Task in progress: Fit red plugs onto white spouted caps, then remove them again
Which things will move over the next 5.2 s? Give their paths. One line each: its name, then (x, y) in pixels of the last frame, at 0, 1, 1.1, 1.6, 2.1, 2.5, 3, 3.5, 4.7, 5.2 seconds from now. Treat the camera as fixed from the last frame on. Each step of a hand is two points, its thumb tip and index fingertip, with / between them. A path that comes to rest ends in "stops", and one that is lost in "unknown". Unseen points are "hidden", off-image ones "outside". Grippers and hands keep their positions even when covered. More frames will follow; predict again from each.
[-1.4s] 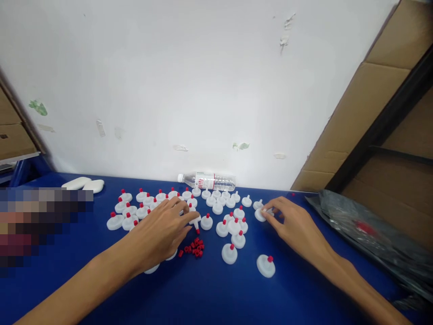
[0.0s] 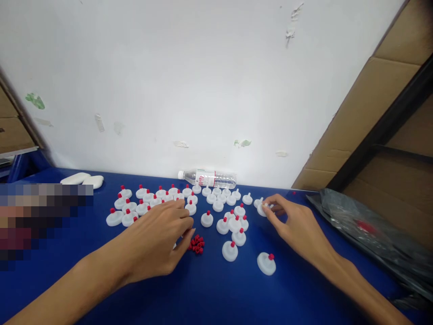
white spouted cap: (262, 209) (267, 207) (266, 209) (250, 254) (250, 259) (249, 262) (249, 259) (275, 209) (263, 221) (263, 221)
small red plug: hidden (193, 220) (199, 223) (208, 233) (219, 245) (229, 256) (233, 257) (267, 205) (266, 216) (266, 216)
left hand: (191, 228)/(182, 242) (191, 223)/(195, 226) (197, 226)/(202, 228) (220, 258)/(235, 252) (221, 262)/(240, 258) (223, 258)/(235, 256) (224, 260)/(234, 264) (192, 229)/(201, 227) (203, 247)/(202, 254) (206, 237)/(220, 233)
right hand: (266, 207)/(265, 208) (266, 210)/(263, 206) (265, 214)/(261, 208) (244, 274)/(244, 240) (244, 277)/(242, 251) (242, 282)/(239, 257) (246, 274)/(237, 255) (269, 205)/(271, 205) (270, 205)/(262, 207) (266, 218)/(258, 202)

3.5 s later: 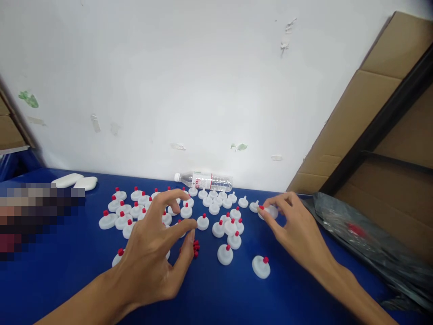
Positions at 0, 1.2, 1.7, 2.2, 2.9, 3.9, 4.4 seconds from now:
white spouted cap: hidden (263, 213) (264, 215) (245, 245) (235, 259) (271, 205) (266, 214)
white spouted cap: (269, 212) (257, 224) stops
small red plug: (262, 208) (261, 219) stops
small red plug: hidden hidden hidden hidden (222, 256) (265, 203) (265, 205)
small red plug: hidden hidden (190, 272) (206, 287) hidden hidden (228, 276)
left hand: (187, 233)/(196, 230) (197, 251)/(197, 258) (201, 240)/(215, 236) (200, 246)/(222, 242) (215, 261)/(228, 248) (219, 274)/(229, 272) (216, 276)/(226, 278)
right hand: (264, 208)/(266, 208) (264, 208)/(257, 210) (261, 221)/(253, 206) (249, 260)/(243, 238) (248, 279)/(240, 267) (268, 204)/(266, 204) (261, 209)/(260, 208)

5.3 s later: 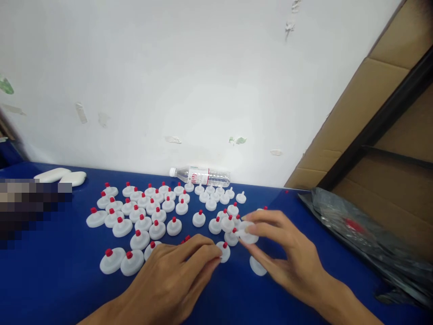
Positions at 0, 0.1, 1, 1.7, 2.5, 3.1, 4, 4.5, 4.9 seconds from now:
white spouted cap: (248, 233) (243, 242) (236, 259) (277, 199) (256, 205) stops
white spouted cap: (241, 198) (241, 198) (241, 198) (241, 198) (241, 198) (243, 192) (230, 247) (224, 252) (217, 253)
small red plug: (220, 258) (217, 254) (216, 256) (273, 188) hidden hidden (258, 198) stops
small red plug: hidden hidden hidden hidden hidden (195, 250) (212, 246) (211, 255) (227, 233)
left hand: (211, 259)/(224, 256) (211, 257)/(225, 246) (208, 258)/(223, 247) (197, 238)/(209, 231) (195, 246)/(190, 252) (190, 248)/(190, 255) (208, 248)/(225, 246) (201, 255)/(209, 269) (197, 260)/(207, 276)
right hand: (252, 241)/(247, 229) (249, 252)/(242, 240) (241, 273)/(234, 258) (273, 207)/(266, 201) (262, 204)/(253, 200) (249, 199)/(240, 191) (235, 259)/(226, 244) (229, 267)/(223, 259) (232, 267)/(221, 268)

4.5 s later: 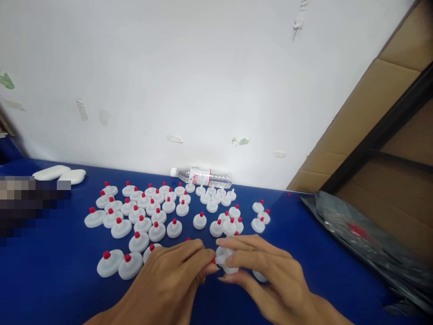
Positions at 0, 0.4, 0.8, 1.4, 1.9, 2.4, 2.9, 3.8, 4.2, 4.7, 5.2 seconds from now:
white spouted cap: (228, 259) (221, 260) (222, 263) (260, 203) (250, 210) stops
white spouted cap: (231, 195) (231, 195) (231, 195) (231, 195) (231, 195) (231, 195) (242, 187) (221, 244) (220, 234) (212, 241) (244, 191)
small red plug: (214, 261) (230, 238) (242, 221) (255, 203) (253, 204) hidden hidden (251, 205) stops
small red plug: hidden hidden hidden hidden hidden hidden (198, 213) (199, 225) (200, 231) (199, 241) (237, 187)
left hand: (203, 260)/(211, 275) (199, 264)/(209, 282) (204, 261)/(210, 284) (201, 253)/(206, 253) (191, 252)/(205, 250) (197, 257)/(217, 257) (183, 223)/(201, 217) (199, 241)/(215, 240) (193, 232)/(206, 228) (192, 241)/(213, 245) (197, 239)/(204, 237)
right hand: (232, 273)/(226, 265) (235, 274)/(224, 275) (234, 273)/(219, 256) (258, 206)/(256, 202) (254, 207)/(250, 206) (251, 203)/(240, 197) (240, 187)/(238, 186) (219, 253)/(194, 218) (215, 251)/(204, 216) (214, 262)/(205, 252) (241, 194)/(233, 188)

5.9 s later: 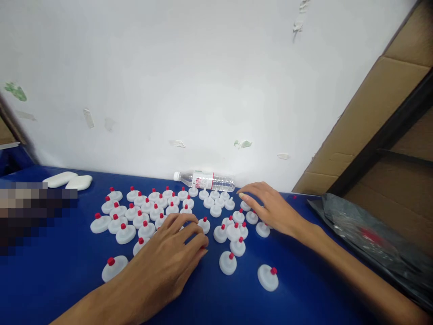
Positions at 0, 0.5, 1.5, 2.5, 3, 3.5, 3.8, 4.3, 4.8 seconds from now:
white spouted cap: (229, 205) (241, 202) (217, 241) (234, 206) stops
white spouted cap: (225, 196) (225, 196) (225, 196) (225, 196) (224, 193) (212, 221) (210, 222) (206, 215) (200, 221)
small red plug: hidden hidden hidden hidden (199, 229) (196, 217) (194, 219) (192, 217) (189, 219)
left hand: (202, 245)/(207, 250) (194, 233)/(206, 227) (198, 240)/(205, 252) (194, 243)/(196, 251) (193, 230)/(203, 229) (190, 221)/(200, 218) (190, 222)/(198, 218) (190, 221)/(200, 215) (181, 219)/(187, 237)
right hand: (243, 198)/(237, 197) (236, 207)/(233, 200) (227, 248)/(221, 261) (239, 204)/(230, 207) (224, 189)/(230, 202) (218, 232)/(204, 217) (218, 235)/(198, 207) (211, 227)/(195, 196) (212, 228)/(184, 216)

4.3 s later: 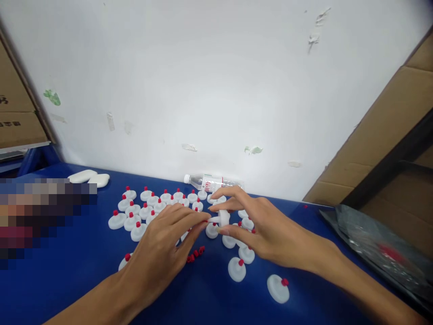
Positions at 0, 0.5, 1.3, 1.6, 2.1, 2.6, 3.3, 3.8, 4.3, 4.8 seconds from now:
white spouted cap: (223, 219) (216, 225) (247, 201) (247, 203) (247, 203) hidden hidden hidden hidden hidden
white spouted cap: (229, 207) (229, 207) (229, 207) (229, 207) (238, 197) (225, 224) (220, 225) (219, 227) (240, 196) (234, 207)
small red plug: (206, 220) (203, 222) (248, 193) hidden hidden hidden hidden hidden hidden hidden
small red plug: hidden hidden hidden hidden (210, 229) (209, 226) (205, 225) (222, 205) (233, 192) (237, 201)
left hand: (204, 224)/(214, 219) (196, 222)/(201, 239) (202, 251)/(202, 255) (202, 247)/(208, 251) (208, 231)/(214, 230) (209, 229)/(212, 226) (203, 226)/(208, 231) (204, 225)/(208, 239) (204, 243)/(205, 247) (202, 244)/(201, 251)
right hand: (225, 231)/(210, 200) (225, 232)/(199, 219) (245, 203)/(241, 205) (245, 199)/(242, 205) (234, 209)/(231, 198) (225, 238)/(213, 215) (218, 238)/(211, 220) (217, 240)/(209, 230) (245, 199)/(231, 197) (239, 202)/(229, 202)

